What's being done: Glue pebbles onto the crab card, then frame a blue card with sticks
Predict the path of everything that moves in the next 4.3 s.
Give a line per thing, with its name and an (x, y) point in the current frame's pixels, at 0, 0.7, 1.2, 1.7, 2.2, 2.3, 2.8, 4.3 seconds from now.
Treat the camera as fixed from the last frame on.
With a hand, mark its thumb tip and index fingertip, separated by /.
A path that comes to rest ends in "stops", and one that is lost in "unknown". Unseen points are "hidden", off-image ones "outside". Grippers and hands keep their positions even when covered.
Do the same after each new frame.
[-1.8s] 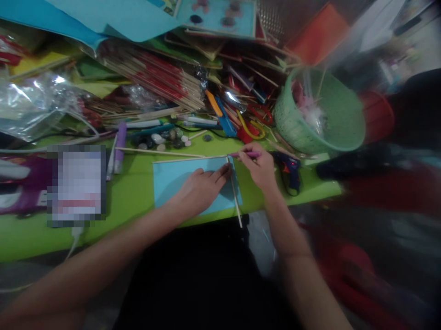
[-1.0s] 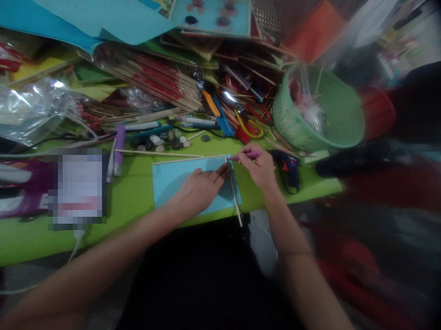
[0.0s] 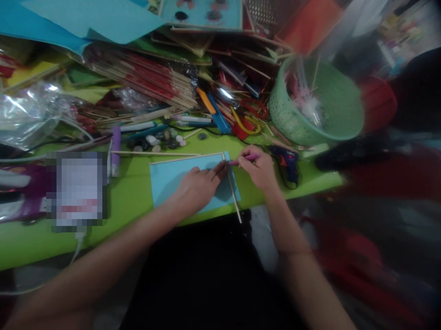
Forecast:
pink-purple pen: (243, 159) (247, 172) (252, 184) (256, 195) (257, 197) (257, 197) (258, 196) (232, 174)
left hand: (211, 182)/(226, 168) (211, 182)/(224, 171) (213, 182)/(226, 169) (213, 182)/(226, 168) (216, 182)/(226, 168) (215, 182)/(227, 168) (213, 181)/(226, 167) (211, 177)/(221, 155)
right hand: (238, 158)/(240, 162) (241, 171)/(242, 175) (245, 183)/(245, 187) (248, 194)/(249, 198) (249, 197)/(250, 201) (250, 197)/(250, 201) (250, 195)/(250, 200) (215, 177)/(216, 173)

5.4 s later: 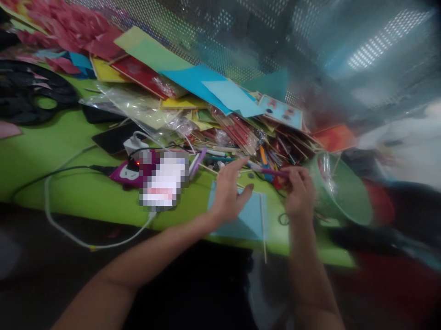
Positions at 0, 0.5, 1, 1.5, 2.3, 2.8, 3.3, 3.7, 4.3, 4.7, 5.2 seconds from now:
pink-purple pen: (270, 171) (239, 153) (230, 152) (230, 152) (230, 152) hidden hidden hidden hidden hidden hidden
light blue card: (238, 214) (238, 214) (238, 214) (238, 214) (239, 219) (262, 195) (254, 188) (252, 189) stops
thin wooden stick: (264, 228) (264, 228) (258, 219) (264, 191) (256, 182) hidden hidden hidden hidden hidden hidden
yellow and red scissors: (280, 177) (280, 177) (280, 177) (280, 177) (278, 176) (298, 175) (311, 222) (308, 232) (301, 229) stops
left hand: (252, 186)/(252, 164) (243, 187)/(245, 185) (234, 184)/(235, 184) (233, 177)/(233, 178) (241, 201)/(239, 189) (256, 168)/(247, 172) (246, 160)/(240, 164) stops
right hand: (285, 169)/(277, 171) (252, 159)/(250, 155) (267, 244)/(269, 248) (277, 213)/(276, 216) (283, 176)/(284, 165) (301, 178)/(301, 163) (310, 236)/(301, 210) (309, 246)/(293, 220) (300, 241)/(288, 220) stops

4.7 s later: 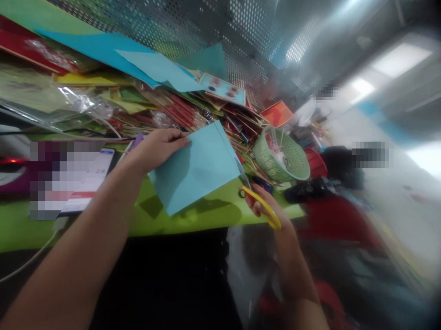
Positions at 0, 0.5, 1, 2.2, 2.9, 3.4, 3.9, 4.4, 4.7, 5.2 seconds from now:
light blue card: (195, 167) (195, 167) (195, 166) (195, 167) (195, 167) (196, 174) (196, 175) (194, 179) (196, 178) (197, 182)
left hand: (188, 141)/(187, 147) (189, 141)/(187, 147) (189, 142)/(187, 146) (190, 142)/(189, 146) (190, 142)/(190, 146) (196, 147)/(187, 156) (196, 148)/(187, 156) (196, 150)/(189, 158) (197, 150)/(191, 157) (199, 153)/(194, 161)
right hand: (250, 203)/(243, 190) (250, 203)/(242, 190) (248, 201)/(242, 190) (245, 201)/(241, 189) (244, 201)/(243, 189) (243, 197)/(241, 189) (243, 197)/(243, 193) (245, 198)/(241, 194) (243, 197)/(242, 192) (241, 195)/(243, 191)

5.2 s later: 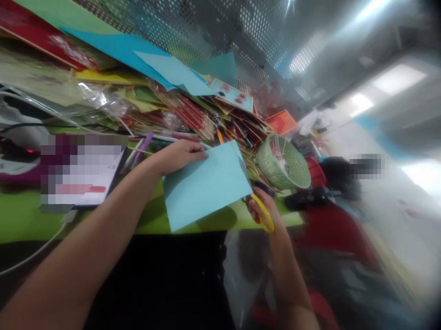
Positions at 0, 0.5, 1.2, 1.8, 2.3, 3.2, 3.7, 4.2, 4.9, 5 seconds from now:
light blue card: (206, 183) (206, 183) (204, 189) (206, 190) (207, 190) (205, 194) (203, 196) (199, 197) (194, 204) (194, 204)
yellow and red scissors: (254, 197) (254, 196) (252, 195) (255, 197) (257, 200) (253, 196) (250, 194) (245, 175) (239, 156) (238, 156)
left hand: (208, 156)/(201, 162) (209, 155)/(201, 162) (210, 161)/(203, 166) (211, 162)/(205, 167) (211, 161)/(203, 168) (211, 164)/(205, 169) (211, 166)/(205, 171) (209, 167)/(203, 172) (204, 176)/(211, 174) (204, 176)/(211, 174)
right hand: (247, 199)/(247, 196) (244, 197)/(246, 197) (243, 203)/(244, 190) (244, 202)/(244, 189) stops

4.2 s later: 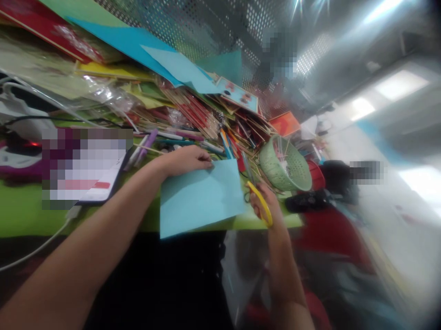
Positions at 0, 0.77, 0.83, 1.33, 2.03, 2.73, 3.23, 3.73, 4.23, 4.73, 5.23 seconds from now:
thin wooden stick: hidden (214, 160) (214, 160) (214, 160) (214, 160) (197, 161) (196, 172) (197, 173) (198, 172) (199, 174) (202, 174)
yellow and red scissors: (248, 176) (243, 157) stops
narrow light blue paper strip: (228, 152) (228, 152) (228, 152) (227, 162) hidden hidden hidden hidden hidden hidden hidden
left hand: (213, 167)/(207, 172) (208, 175)/(214, 173) (208, 175)/(214, 173) (208, 173)/(216, 172) (183, 203)/(193, 194) (178, 205)/(189, 193) (176, 197)/(180, 185) (176, 196)/(180, 185) (177, 197)/(180, 185) (175, 198)/(179, 185) (174, 198)/(179, 184)

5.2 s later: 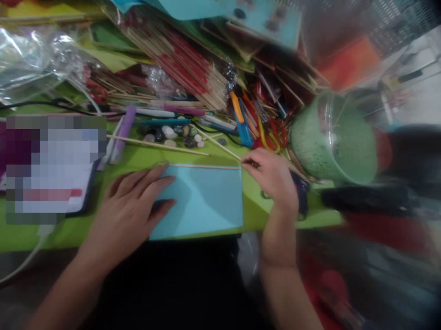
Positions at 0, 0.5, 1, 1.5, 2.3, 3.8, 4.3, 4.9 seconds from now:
thin wooden stick: (203, 166) (203, 165) (203, 156) stops
dark blue glue gun: (301, 191) (301, 191) (301, 191) (298, 183) (326, 196) (221, 173) (218, 173) (218, 173)
left hand: (168, 199)/(173, 181) (168, 199)/(174, 181) (171, 200)/(176, 184) (168, 203)/(177, 184) (170, 205)/(178, 188) (171, 218)/(179, 203) stops
right hand: (245, 163)/(241, 165) (241, 166)/(237, 171) (240, 163)/(238, 165) (303, 183)/(302, 180) (323, 214)/(318, 211) (197, 189)/(203, 193) (191, 190)/(204, 196) (192, 190)/(206, 197)

